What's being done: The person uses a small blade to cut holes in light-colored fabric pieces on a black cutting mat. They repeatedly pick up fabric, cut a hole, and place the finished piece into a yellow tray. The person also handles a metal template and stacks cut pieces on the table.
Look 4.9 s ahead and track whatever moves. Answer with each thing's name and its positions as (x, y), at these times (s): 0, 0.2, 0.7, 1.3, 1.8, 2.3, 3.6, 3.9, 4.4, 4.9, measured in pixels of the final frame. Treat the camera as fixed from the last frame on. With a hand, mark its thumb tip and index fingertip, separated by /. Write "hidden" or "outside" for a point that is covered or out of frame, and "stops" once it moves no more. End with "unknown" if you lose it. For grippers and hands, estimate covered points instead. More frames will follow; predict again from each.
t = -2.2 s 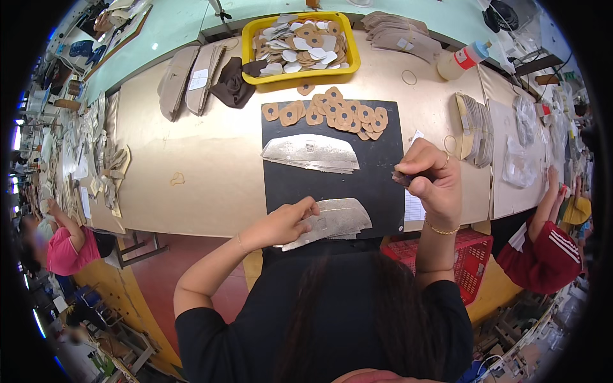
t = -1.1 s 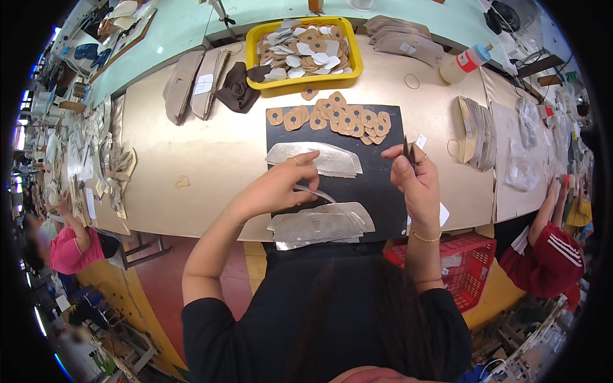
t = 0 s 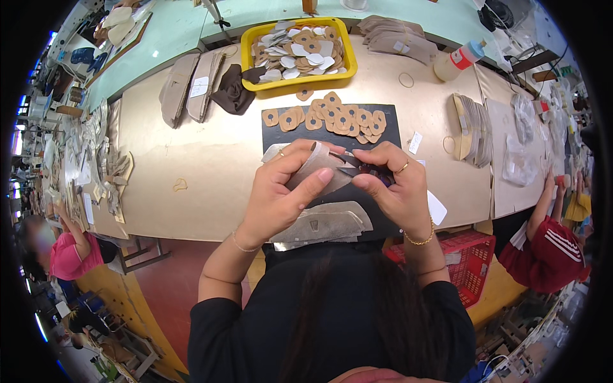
small dark thread snips: (366, 169) (364, 170) (365, 169) (366, 170) (375, 178) (376, 179) (368, 194) (366, 189) stops
curved silver-beige fabric piece: (322, 165) (321, 159) (320, 158) (320, 165) (332, 163) (328, 162) (318, 192) (316, 183) (316, 185) (318, 195)
left hand: (329, 172)/(339, 160) (329, 172)/(338, 162) (333, 174)/(340, 166) (334, 181)/(340, 171) (332, 180)/(336, 169) (332, 177)/(334, 171) (316, 207)/(332, 201) (321, 204)/(336, 199) (322, 204)/(335, 198) unknown
right hand: (350, 181)/(358, 156) (347, 183)/(355, 157) (350, 177)/(356, 158) (352, 180)/(360, 161) (347, 184)/(361, 159) (351, 181)/(366, 164) (356, 207)/(362, 183) (355, 203)/(361, 181) stops

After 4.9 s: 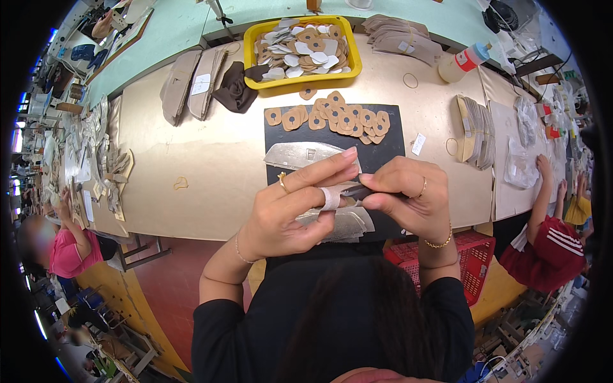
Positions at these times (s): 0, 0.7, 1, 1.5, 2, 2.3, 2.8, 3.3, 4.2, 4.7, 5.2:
small dark thread snips: (372, 192) (372, 194) (364, 200) (365, 199) (368, 197) (364, 199) (366, 200) (365, 205) (394, 178) (396, 174) (386, 169)
curved silver-beige fabric piece: (328, 208) (328, 225) (323, 234) (321, 242) (316, 248) (314, 247) (310, 250) (304, 253) (316, 226) (312, 233) (312, 233)
right hand: (360, 204)/(368, 186) (359, 212)/(361, 182) (353, 219)/(354, 192) (354, 219)/(361, 190) (358, 216)/(365, 191) (357, 220)/(367, 196) (359, 220)/(369, 196) (362, 224)/(371, 200) (392, 194)/(379, 170) (385, 187)/(381, 166) (365, 174)/(368, 156)

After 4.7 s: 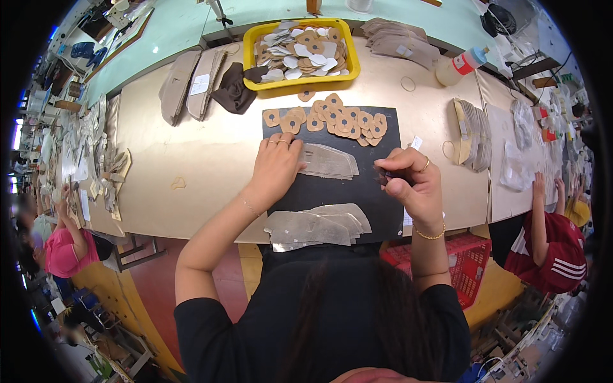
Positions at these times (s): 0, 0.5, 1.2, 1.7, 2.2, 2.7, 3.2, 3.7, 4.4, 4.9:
small dark thread snips: (393, 175) (383, 170) (349, 172) (391, 154) (379, 165) (365, 179) (364, 180) (365, 180) (365, 181) (371, 177)
curved silver-beige fabric piece: (312, 158) (314, 161) (314, 177) (331, 167) (322, 178) (329, 184) (325, 190) (325, 189) (322, 191) (326, 178)
left hand: (303, 162)/(301, 142) (297, 167)/(298, 161) (299, 192)/(303, 187) (309, 175)/(315, 170) (324, 171)/(333, 162) (327, 180)/(337, 177) (330, 185)/(338, 182) (333, 186)/(339, 184) (332, 190)/(337, 187) (326, 183)/(330, 171)
right hand: (382, 188)/(378, 167) (363, 175)/(365, 157) (337, 171)/(344, 169) (392, 152)/(360, 135) (368, 175)/(369, 152) (347, 191)/(354, 169) (346, 188)/(356, 170) (348, 187)/(357, 173) (346, 188)/(356, 173) (347, 184)/(356, 163)

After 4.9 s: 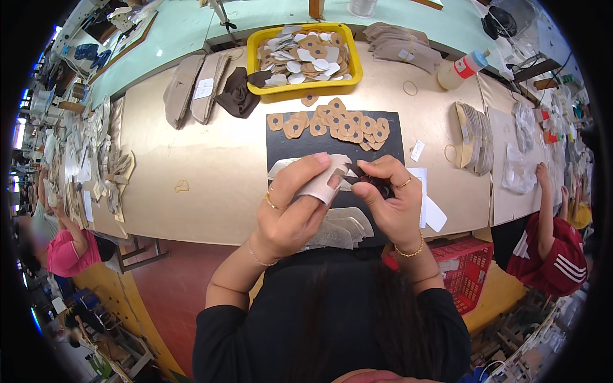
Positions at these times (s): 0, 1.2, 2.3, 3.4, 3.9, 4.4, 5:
small dark thread snips: (374, 181) (374, 183) (367, 196) (367, 194) (400, 180) (392, 179) (364, 174)
curved silver-beige fabric piece: (329, 179) (329, 184) (316, 197) (325, 189) (329, 226) (320, 235) (320, 235)
curved silver-beige fabric piece: (281, 168) (281, 168) (281, 168) (281, 168) (281, 168) (317, 172) (323, 185)
left hand: (329, 187)/(333, 175) (320, 195)/(325, 186) (328, 209)/(327, 205) (331, 213)/(332, 207) (326, 237)/(319, 228) (304, 172)/(301, 155) (302, 213)/(298, 203)
right hand: (349, 187)/(359, 166) (352, 192)/(362, 173) (354, 210)/(361, 182) (356, 205)/(362, 186) (381, 191)/(385, 173) (370, 186)/(377, 169) (349, 168)/(352, 169)

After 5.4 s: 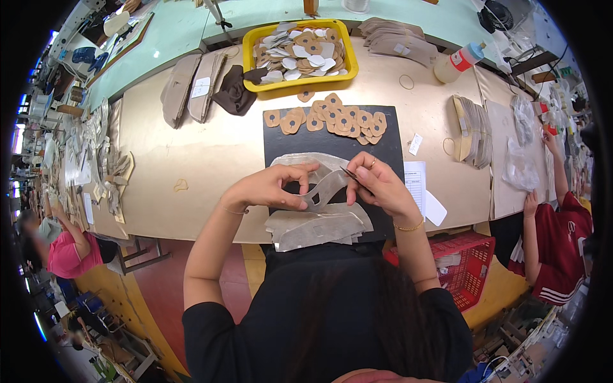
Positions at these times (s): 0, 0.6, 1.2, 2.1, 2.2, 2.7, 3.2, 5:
small dark thread snips: (360, 180) (377, 155) (366, 190) (365, 175) (364, 177) (363, 174) (364, 175) (369, 190)
curved silver-beige fabric piece: (324, 188) (325, 174) (328, 153) (319, 176) (320, 177) (318, 183) (318, 179) (309, 194)
left hand: (304, 209)/(297, 197) (309, 179)/(298, 174) (324, 162)/(329, 156) (327, 181)/(333, 181) (329, 183)/(334, 181) (331, 188)/(336, 186) (328, 186)/(334, 182) (318, 202)/(326, 196)
right hand: (354, 168)/(346, 166) (357, 164)/(358, 156) (331, 217)/(344, 180) (352, 187)/(367, 173) (351, 187)/(367, 173) (350, 185)/(366, 172) (351, 184)/(368, 173) (352, 202)/(366, 177)

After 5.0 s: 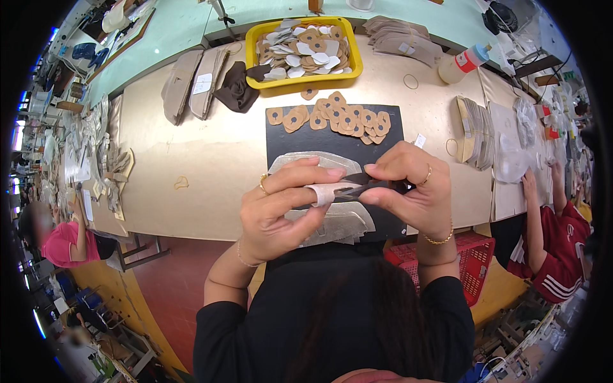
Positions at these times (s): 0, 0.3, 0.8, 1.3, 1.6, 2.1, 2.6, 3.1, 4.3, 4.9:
small dark thread snips: (374, 187) (368, 186) (369, 187) (378, 186) (365, 194) (364, 195) (365, 195) (366, 196) (404, 171) (374, 152)
curved silver-beige fabric piece: (326, 193) (324, 190) (327, 194) (338, 212) (332, 223) (335, 225) (333, 230) (325, 237) (324, 230) (318, 231)
left hand: (322, 198)/(331, 192) (327, 199)/(330, 195) (327, 203)/(337, 196) (325, 213)/(334, 206) (320, 221)/(329, 211) (320, 219)/(334, 208) (317, 220)/(340, 203) (321, 216)/(341, 204) (315, 228)/(308, 211) (309, 169)/(305, 159)
right hand: (357, 199)/(370, 174) (358, 197)/(374, 179) (357, 202)/(373, 181) (361, 204)/(374, 179) (355, 214)/(366, 186) (352, 214)/(372, 191) (357, 217)/(373, 186) (358, 218)/(375, 188) (379, 187)/(399, 164) (353, 156)/(361, 144)

